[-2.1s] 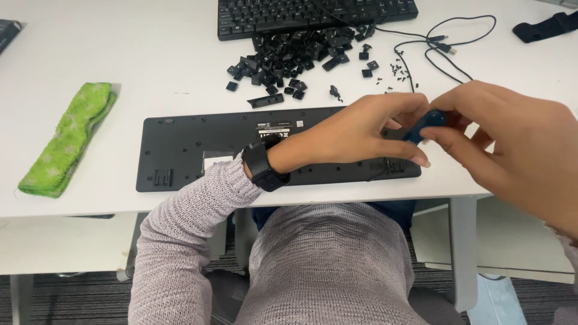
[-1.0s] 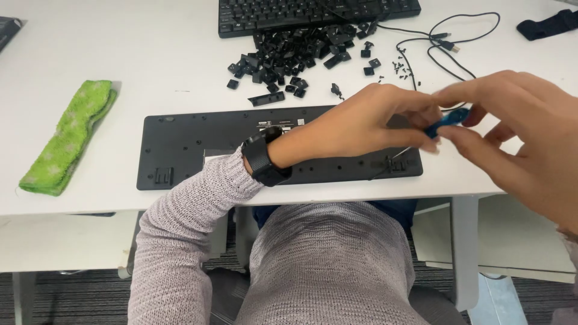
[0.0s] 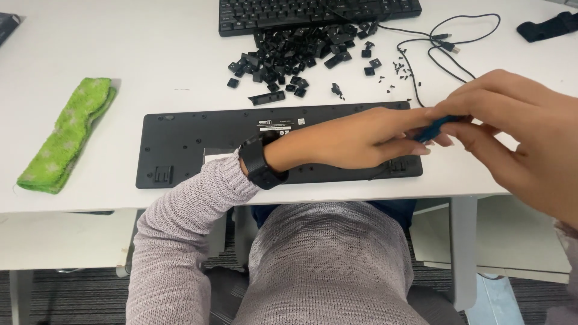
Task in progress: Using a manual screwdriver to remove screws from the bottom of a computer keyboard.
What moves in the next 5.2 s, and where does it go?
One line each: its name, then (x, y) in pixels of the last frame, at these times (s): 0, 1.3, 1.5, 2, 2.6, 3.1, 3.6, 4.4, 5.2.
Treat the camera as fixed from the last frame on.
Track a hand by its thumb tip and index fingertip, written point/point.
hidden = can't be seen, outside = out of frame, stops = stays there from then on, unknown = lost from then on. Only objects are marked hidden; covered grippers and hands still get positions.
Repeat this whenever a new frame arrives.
blue-handled screwdriver: (421, 137) (419, 132) (416, 137) (423, 131) (418, 132) (420, 134) (412, 109) (305, 119) (248, 133)
left hand: (419, 151)/(452, 116) (445, 154)/(413, 127) (449, 162)/(447, 119) (440, 149)/(424, 125) (435, 154)/(426, 120) (430, 158)/(438, 127) (435, 129)/(408, 104) (326, 131)/(309, 115) (259, 128)/(252, 123)
right hand: (452, 129)/(436, 109) (436, 138)/(449, 99) (446, 121)/(455, 102) (449, 136)/(444, 106) (456, 127)/(448, 91) (459, 124)/(436, 105) (441, 133)/(447, 95) (392, 167)/(390, 163) (391, 167)/(388, 155)

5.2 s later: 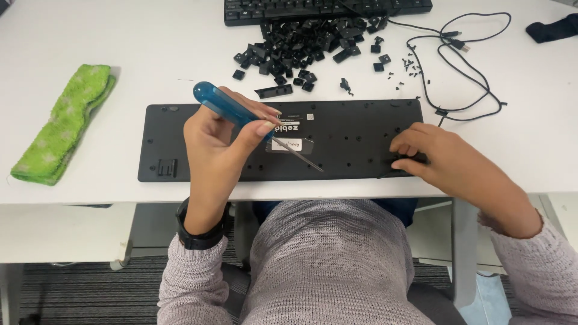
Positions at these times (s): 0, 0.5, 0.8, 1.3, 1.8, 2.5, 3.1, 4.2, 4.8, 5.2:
blue-handled screwdriver: (257, 127) (264, 127) (279, 129) (342, 175) (395, 222) (451, 213) (496, 156) (484, 141) (483, 133) (480, 129)
small black screw: hidden (423, 91) (411, 65) hidden hidden hidden hidden hidden hidden hidden
left hand: (269, 122)/(262, 117) (276, 120)/(271, 116) (293, 127)/(284, 121) (368, 202)/(353, 175) (407, 240)/(389, 211) (421, 243)/(423, 189) (388, 224)/(391, 190) (385, 225)/(388, 193) (384, 218)/(390, 184) (490, 126)/(521, 81)
right hand: (397, 164)/(394, 153) (426, 92)/(424, 84) (418, 70)/(415, 61) (436, 192)/(433, 174) (397, 241)/(403, 209) (453, 223)/(464, 207) (534, 150)/(528, 153) (503, 124)/(518, 108) (508, 114)/(520, 107) (498, 109)/(515, 93)

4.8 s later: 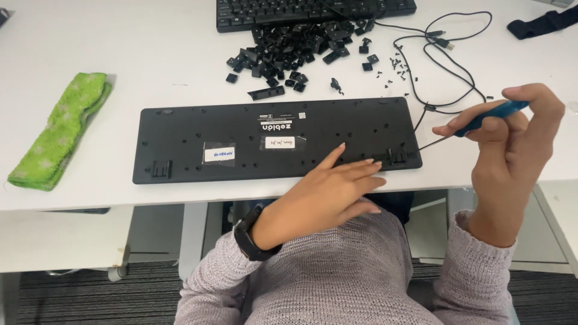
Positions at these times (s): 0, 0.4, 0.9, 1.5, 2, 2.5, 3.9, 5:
blue-handled screwdriver: (470, 127) (466, 123) (458, 124) (455, 134) (458, 128) (461, 124) (456, 107) hidden
left hand: (377, 215)/(382, 182) (472, 119)/(498, 74) (498, 95)/(538, 68) (503, 123)/(515, 122) (534, 101)/(551, 92) (538, 109)/(524, 103) (515, 80)/(522, 77) (577, 50)/(517, 79)
right hand: (493, 107)/(504, 100) (484, 103)/(500, 87) (474, 116)/(490, 76) (487, 118)/(452, 79) (495, 117)/(460, 115) (521, 104)/(480, 123) (499, 100)/(446, 112) (438, 110)/(432, 100)

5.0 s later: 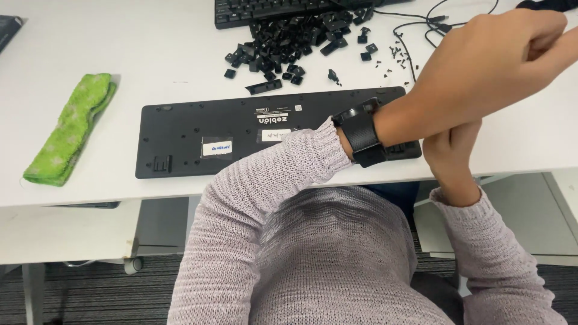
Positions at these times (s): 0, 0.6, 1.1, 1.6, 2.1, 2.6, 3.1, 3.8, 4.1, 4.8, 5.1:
blue-handled screwdriver: hidden hidden hidden (438, 84) (441, 96) (446, 110) (467, 123) (458, 125) (448, 121) (444, 105) (449, 106)
black Zebion keyboard with stickers: (277, 132) (279, 134) (255, 130) (266, 133) (269, 131) (275, 137) (268, 139) (266, 140) (266, 138) stops
left hand: outside/(523, 67) (569, 16)/(518, 80) (574, 28)/outside (552, 10)/(483, 73) (541, 28)/(508, 95) (464, 82)/(451, 29) (359, 184)/(351, 114) (359, 185)/(353, 117) (360, 184)/(354, 118) (366, 182)/(354, 116) (369, 180)/(354, 115)
right hand: (440, 102)/(434, 92) (445, 103)/(430, 105) (415, 119)/(422, 108) (432, 91)/(426, 97) (452, 118)/(438, 103) (467, 81)/(483, 48) outside/(520, 115) (574, 85)/(508, 117) (553, 79)/(496, 110) (565, 25)/(508, 80) (543, 34)/(496, 83)

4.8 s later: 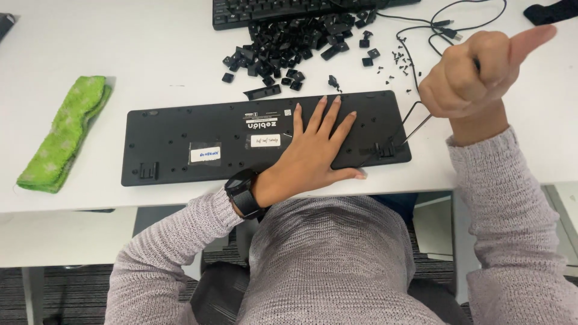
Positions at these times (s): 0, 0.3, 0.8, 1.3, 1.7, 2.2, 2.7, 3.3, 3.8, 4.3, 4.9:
blue-handled screwdriver: (438, 107) (442, 107) (470, 127) (428, 112) (455, 131) (449, 110) (430, 120) (448, 128) (447, 117) (447, 121) (421, 124)
right hand: (554, 29)/(500, 82) (531, 38)/(488, 85) outside/(533, 119) (468, 52)/(473, 89) (497, 82)/(486, 81) (537, 14)/(462, 83) (437, 83)/(428, 81) (458, 113)/(481, 95) (449, 115)/(494, 82) (456, 110)/(482, 76) (439, 118)/(427, 88)

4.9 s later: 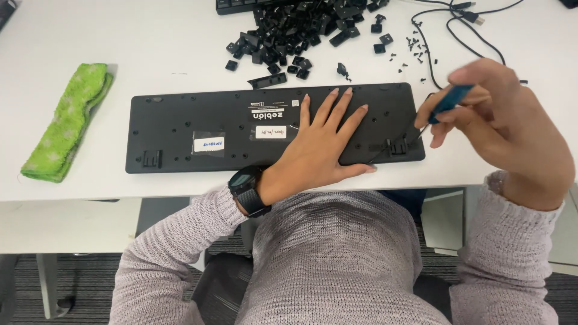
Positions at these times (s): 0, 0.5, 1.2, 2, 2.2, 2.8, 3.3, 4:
blue-handled screwdriver: (437, 115) (462, 114) (471, 117) (447, 109) (436, 99) (460, 110) (464, 128) (469, 131)
right hand: (458, 107)/(446, 74) (486, 107)/(489, 80) outside/(528, 101) (531, 27)/(502, 76) (463, 34)/(471, 72) (496, 74)/(484, 72) (494, 127)/(473, 118) (501, 136)/(489, 142)

